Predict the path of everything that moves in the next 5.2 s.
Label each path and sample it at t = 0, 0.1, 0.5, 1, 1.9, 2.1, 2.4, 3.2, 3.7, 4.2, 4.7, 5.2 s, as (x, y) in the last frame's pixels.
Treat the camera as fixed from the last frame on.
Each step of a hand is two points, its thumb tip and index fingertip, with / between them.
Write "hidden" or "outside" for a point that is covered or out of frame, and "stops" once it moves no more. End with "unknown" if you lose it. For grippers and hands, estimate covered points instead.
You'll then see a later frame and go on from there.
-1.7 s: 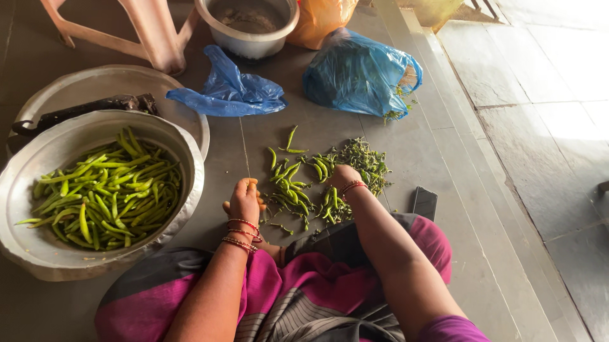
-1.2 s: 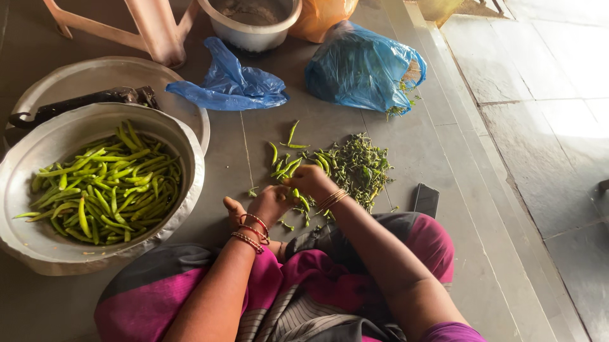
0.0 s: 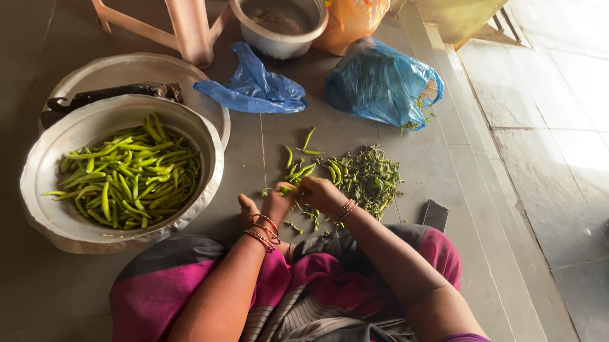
handful of green chilies: (285, 190) (279, 186) (280, 193) (274, 191) (293, 192) (288, 191) (265, 183) (287, 190) (289, 188) (296, 190) (236, 171) (151, 144)
left hand: (299, 187)/(295, 185) (292, 181)/(290, 187) (292, 190)/(291, 194) (292, 191)/(285, 189) (289, 195)/(298, 179) (296, 190)/(297, 184) (280, 180)/(283, 182) (304, 195)/(301, 195) (301, 193)/(294, 191) (291, 200)/(292, 200) (301, 202)/(301, 195) (164, 159)/(139, 140)
right hand: (298, 200)/(300, 190) (294, 202)/(295, 195) (294, 195)/(293, 188) (334, 192)/(331, 189) (306, 202)/(305, 188) (302, 197)/(300, 186) (309, 178)/(311, 170) (317, 171)/(317, 164) (300, 182)/(299, 181) (304, 199)/(308, 199) (310, 177)/(308, 175) (338, 174)/(335, 171)

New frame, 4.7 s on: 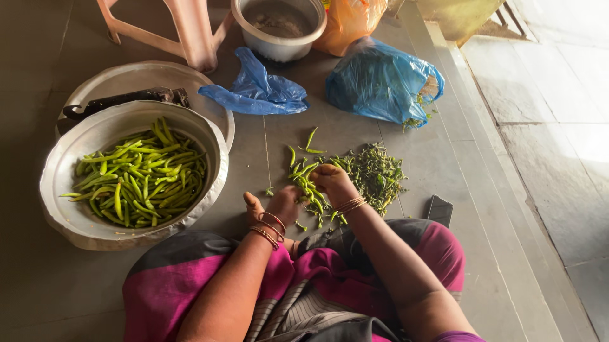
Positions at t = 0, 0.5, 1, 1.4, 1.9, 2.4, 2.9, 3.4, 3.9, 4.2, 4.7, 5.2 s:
handful of green chilies: (241, 171) (160, 147) hidden hidden hidden hidden hidden hidden hidden hidden hidden hidden
handful of green chilies: hidden hidden hidden (306, 187) (281, 179) (295, 186) (284, 180) (300, 187) (301, 187) (287, 182) (290, 185) (301, 185)
left hand: (306, 201)/(305, 194) (172, 161)/(148, 143) (287, 188)/(287, 170) (305, 190)/(302, 190) (282, 184)/(279, 181) (306, 191)/(303, 191) (292, 179)/(287, 177) (305, 192)/(298, 192) (306, 192)/(301, 192) (296, 187)/(294, 190) (301, 190)/(292, 190) (301, 189)/(302, 185)
right hand: (314, 176)/(312, 174) (342, 173)/(339, 170) (323, 185)/(325, 185) (313, 177)/(317, 176) (294, 196)/(288, 192) (299, 184)/(304, 183) (301, 210)/(294, 205) (307, 179)/(306, 181) (305, 182)/(312, 181) (319, 199)/(319, 194) (309, 201)/(312, 199) (303, 201)/(304, 188)

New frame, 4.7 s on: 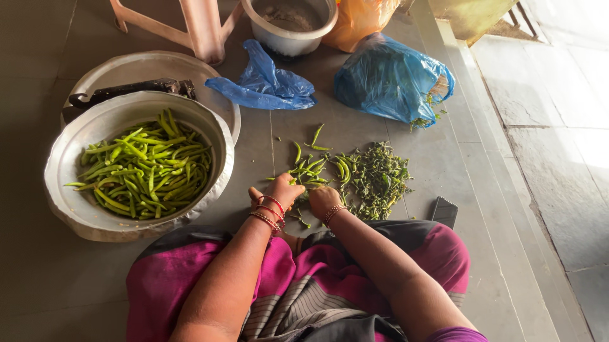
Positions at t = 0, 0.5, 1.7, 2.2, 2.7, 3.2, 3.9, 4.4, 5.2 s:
handful of green chilies: (293, 181) (304, 181) (308, 184) hidden hidden hidden hidden hidden hidden
handful of green chilies: hidden hidden hidden hidden hidden (311, 190) (307, 175) (302, 171) (202, 140)
left hand: (304, 186)/(296, 186) (305, 186)/(306, 181) (304, 188)/(301, 184) (183, 148)/(155, 135) (272, 163)/(267, 158) (306, 190)/(299, 183) (308, 180)/(307, 177) (308, 172)/(310, 171) (203, 147)/(194, 139)
right hand: (312, 198)/(315, 196) (306, 197)/(307, 185) (310, 180)/(311, 170) (361, 155)/(364, 160) (333, 171)/(334, 165) (324, 183)/(323, 176) (313, 180)/(311, 181) (316, 166)/(313, 165) (366, 151)/(365, 146)

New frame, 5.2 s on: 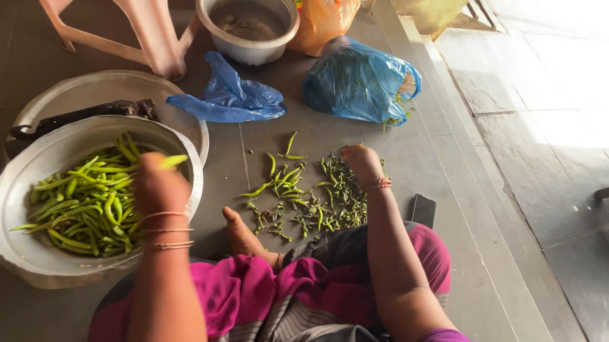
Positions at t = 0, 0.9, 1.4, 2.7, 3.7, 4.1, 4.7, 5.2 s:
handful of green chilies: hidden (289, 179) (258, 190) (255, 186) (276, 186) (94, 177) hidden hidden
handful of green chilies: hidden hidden hidden hidden hidden hidden (305, 154) (292, 178)
left hand: (173, 168)/(163, 161) (290, 191)/(287, 182) (259, 186)/(259, 179) (261, 176)/(260, 185) (264, 189)/(263, 190) (157, 171)/(138, 163) (251, 169)/(247, 167) (288, 182)/(288, 180)
right hand: (343, 154)/(342, 149) (290, 182)/(289, 184) (260, 209)/(264, 205) (314, 174)/(307, 166) (279, 183)/(280, 178) (304, 153)/(303, 148) (305, 163)/(306, 160) (293, 194)/(291, 192)

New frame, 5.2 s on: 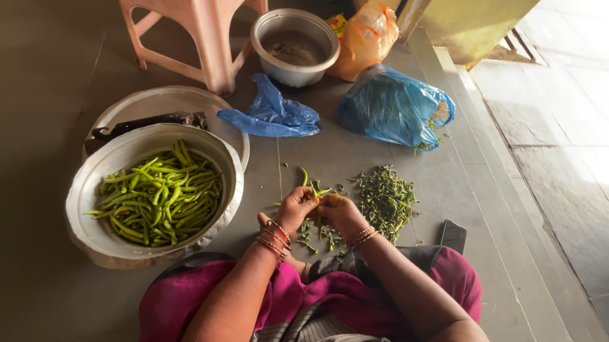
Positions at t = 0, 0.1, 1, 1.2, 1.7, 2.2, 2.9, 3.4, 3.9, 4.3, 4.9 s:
handful of green chilies: (320, 193) (318, 193) (294, 215) (303, 213) hidden hidden hidden hidden hidden hidden hidden
handful of green chilies: hidden hidden hidden hidden hidden hidden hidden (318, 198) (300, 196) (301, 202) (330, 203)
left hand: (316, 196)/(316, 194) (317, 196)/(315, 194) (297, 214)/(299, 221) (311, 220)/(307, 220) (293, 197)/(292, 197) (247, 180)/(240, 181) (298, 209)/(309, 195) (315, 203)/(314, 200) (304, 196)/(298, 196) (302, 204)/(303, 204) (328, 210)/(329, 205)
right hand: (320, 209)/(318, 207) (317, 207)/(316, 205) (298, 212)/(301, 202) (303, 206)/(311, 193) (328, 200)/(329, 193) (321, 213)/(329, 214) (324, 213)/(331, 208) (321, 201)/(320, 208) (352, 213)/(358, 213) (336, 210)/(336, 208) (337, 197)/(335, 197)

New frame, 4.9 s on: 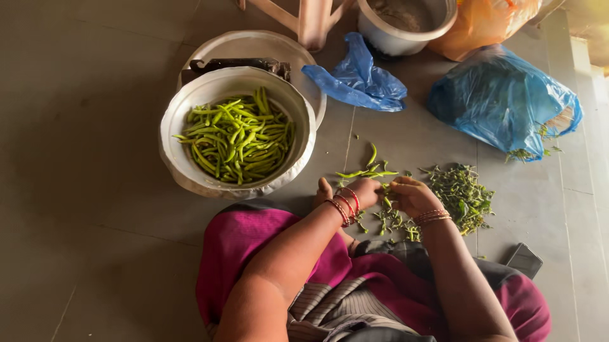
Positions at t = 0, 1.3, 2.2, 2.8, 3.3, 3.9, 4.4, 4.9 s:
handful of green chilies: (384, 189) (362, 176) (358, 182) (371, 179) (357, 164) (339, 162) (361, 182) (347, 166)
left hand: (380, 195)/(383, 191) (367, 183)/(362, 181) (363, 188)/(358, 195) (372, 188)/(374, 189) (361, 170)/(365, 169) (358, 162)/(350, 178) (377, 188)/(378, 188) (366, 164)/(362, 168)
right hand: (394, 185)/(391, 184) (386, 192)/(383, 187) (388, 189)/(384, 186) (380, 195)/(385, 193) (417, 193)/(412, 181) (397, 203)/(397, 205) (381, 198)/(378, 192) (399, 189)/(401, 186)

